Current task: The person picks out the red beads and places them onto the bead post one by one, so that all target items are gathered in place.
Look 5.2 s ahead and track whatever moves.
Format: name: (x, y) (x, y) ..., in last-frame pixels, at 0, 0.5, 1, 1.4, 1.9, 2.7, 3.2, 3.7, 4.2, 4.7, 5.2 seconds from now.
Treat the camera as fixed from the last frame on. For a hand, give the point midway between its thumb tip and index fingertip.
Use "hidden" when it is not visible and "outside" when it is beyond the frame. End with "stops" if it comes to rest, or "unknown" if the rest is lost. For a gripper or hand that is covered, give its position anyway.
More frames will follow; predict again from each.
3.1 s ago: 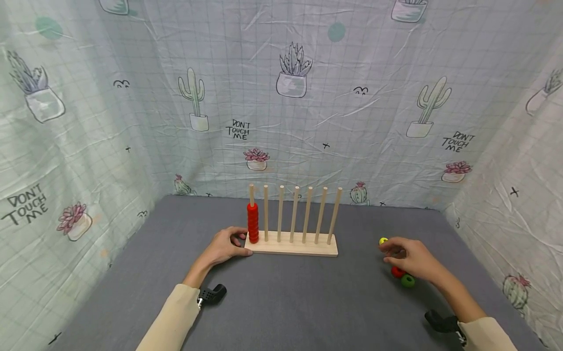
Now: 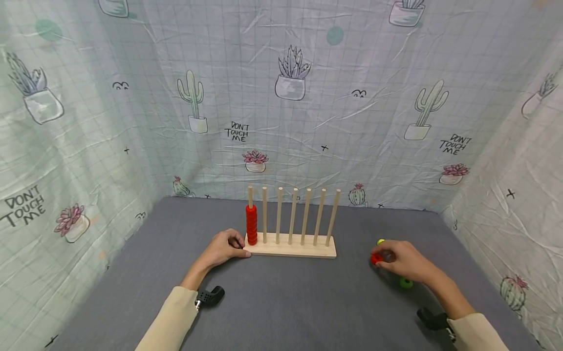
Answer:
red wooden bead: (376, 258) (367, 256) (356, 252) (348, 249) (337, 247) (324, 239) (314, 233) (303, 225) (290, 213) (276, 200) (265, 189)
right hand: (372, 262) (363, 260) (353, 255) (345, 252) (333, 249) (320, 242) (309, 237) (298, 229) (285, 217) (271, 204) (260, 192)

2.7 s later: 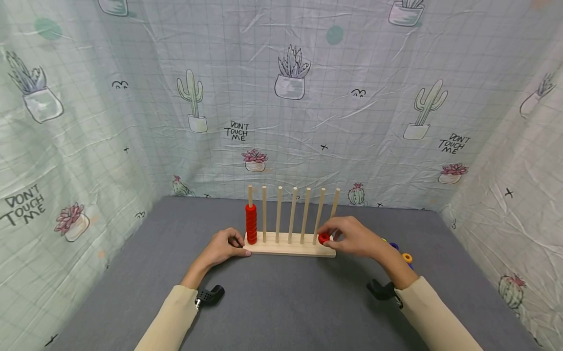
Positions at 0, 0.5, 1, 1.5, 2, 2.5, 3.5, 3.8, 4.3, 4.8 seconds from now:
red wooden bead: (324, 238) (314, 232) (303, 224) (289, 212) (276, 199) (265, 188) (252, 183) stops
right hand: (319, 241) (308, 236) (298, 228) (284, 216) (271, 203) (260, 191) (246, 185) stops

